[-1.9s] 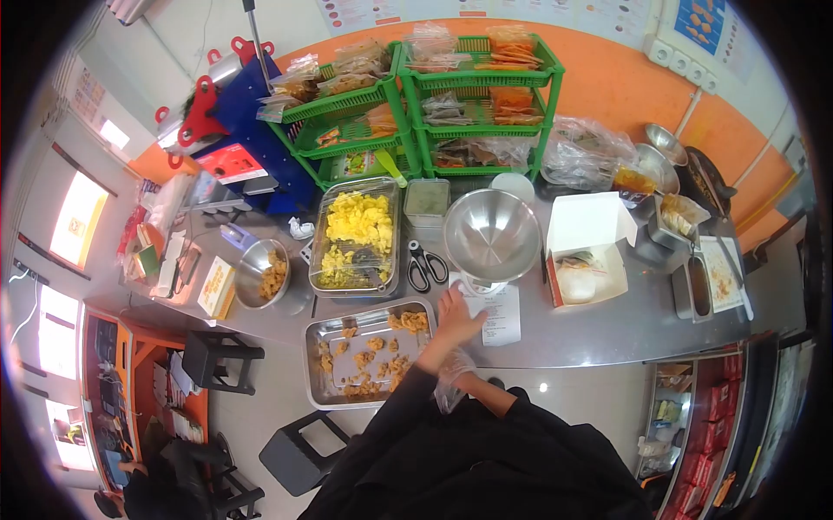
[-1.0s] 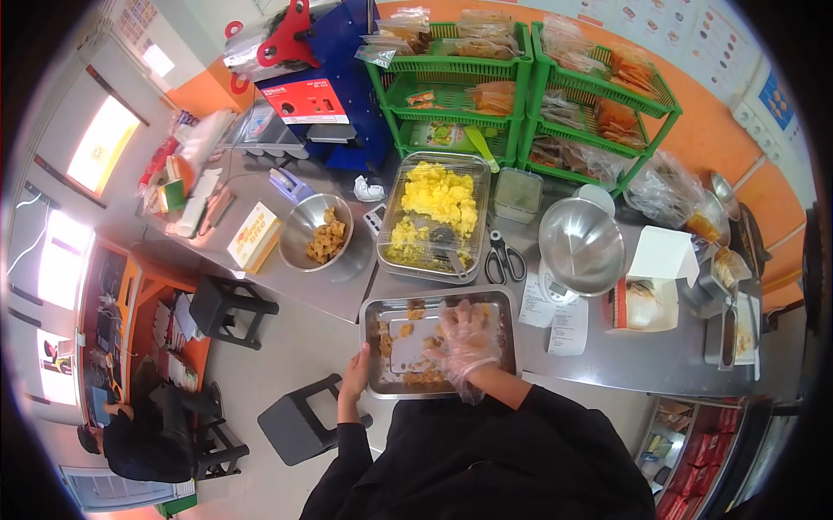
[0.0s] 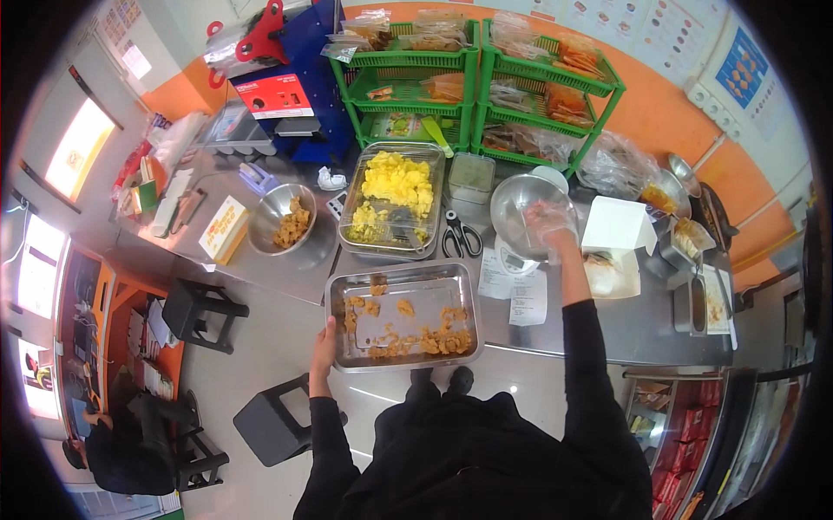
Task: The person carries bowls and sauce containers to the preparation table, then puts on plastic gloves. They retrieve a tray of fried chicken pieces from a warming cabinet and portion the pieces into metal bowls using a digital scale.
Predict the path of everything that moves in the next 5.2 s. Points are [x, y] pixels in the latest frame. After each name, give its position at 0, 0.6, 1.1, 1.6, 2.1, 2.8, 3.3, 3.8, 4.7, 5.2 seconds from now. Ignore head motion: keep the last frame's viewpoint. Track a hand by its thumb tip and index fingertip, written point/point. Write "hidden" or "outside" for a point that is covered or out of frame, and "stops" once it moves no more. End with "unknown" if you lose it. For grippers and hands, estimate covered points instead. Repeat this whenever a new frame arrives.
rectangular steel tray: [402, 316] [407, 318] [408, 316] [408, 318] [405, 318] [410, 321] [410, 320] [410, 320] [400, 329] [535, 377]
handful of fried chicken pieces: [539, 218] [526, 232] stops
left hand: [332, 317]/[338, 325] [328, 322]/[340, 328] [328, 320]/[341, 328] [328, 317]/[339, 324] [329, 316]/[339, 326] [330, 318]/[340, 334] [330, 318]/[341, 333] [331, 318]/[340, 330] [328, 324]/[331, 327] [489, 314]/[487, 326]
right hand: [523, 220]/[525, 215] [350, 313]/[369, 283] [368, 325]/[369, 316] [527, 223]/[532, 222] [423, 332]/[437, 321] [390, 339]/[387, 334] [384, 344]/[391, 344] [430, 304]/[430, 292] [515, 279]/[508, 282] [593, 446]/[583, 435]

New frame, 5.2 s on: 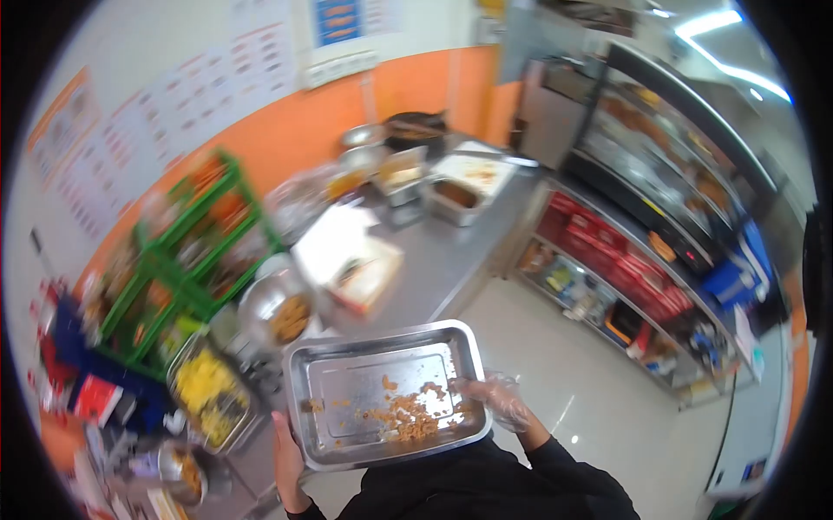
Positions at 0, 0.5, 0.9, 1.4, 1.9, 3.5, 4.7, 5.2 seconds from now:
rectangular steel tray: [387, 395] [694, 261] [743, 209] [739, 181] [734, 175] hidden hidden hidden
left hand: [277, 415]/[300, 415] [548, 289]/[541, 278] [554, 250]/[543, 242] [640, 198]/[638, 195] [692, 189]/[688, 174] [692, 234]/[687, 217] [476, 406]/[476, 411] [409, 396]/[403, 402]
right hand: [466, 385]/[456, 386] [716, 306]/[708, 304] [746, 229]/[742, 226] [744, 191]/[739, 192] [741, 178]/[730, 186] [657, 247]/[654, 253] [447, 352]/[448, 356] [338, 344]/[352, 338]

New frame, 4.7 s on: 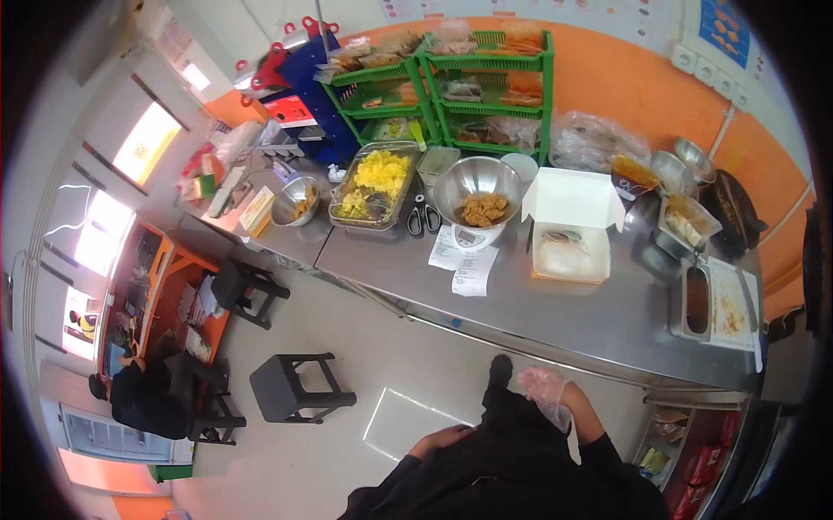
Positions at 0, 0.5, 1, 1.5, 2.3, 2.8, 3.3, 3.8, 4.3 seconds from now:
left hand: [475, 427]/[474, 428] [470, 358]/[464, 354] [444, 324]/[443, 320] [423, 298]/[425, 299] [448, 281]/[454, 261] [444, 292]/[450, 279] [451, 316]/[462, 288] [451, 324]/[462, 310] [410, 294]/[404, 294]
right hand: [522, 378]/[520, 381] [484, 267]/[501, 277] [491, 255]/[497, 266] [488, 253]/[499, 262] [491, 252]/[503, 258] [485, 293]/[499, 284] [486, 291]/[496, 283] [487, 294]/[496, 286] [507, 288]/[513, 295]

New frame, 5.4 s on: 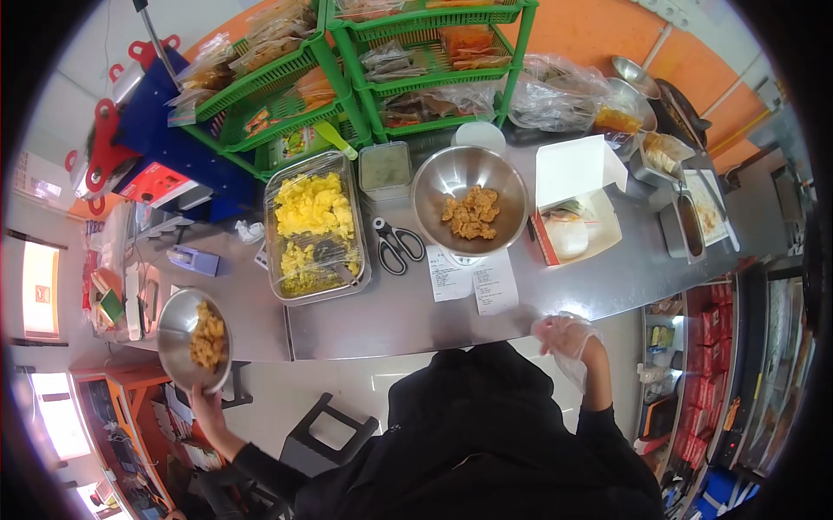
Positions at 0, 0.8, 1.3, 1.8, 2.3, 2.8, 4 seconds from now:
steel bowl of fried chicken: [195, 342] [621, 342] [646, 269] [652, 247] stops
left hand: [199, 381]/[197, 373] [541, 387]/[545, 358] [532, 378]/[515, 374] [531, 368]/[526, 364] [507, 350]/[503, 317] [491, 342]/[487, 304] [570, 318]/[558, 317]
right hand: [534, 335]/[533, 331] [634, 376]/[631, 370] [646, 302]/[639, 298] [659, 284]/[652, 278] [644, 287]/[635, 287] [508, 323]/[507, 310] [702, 183]/[706, 175]

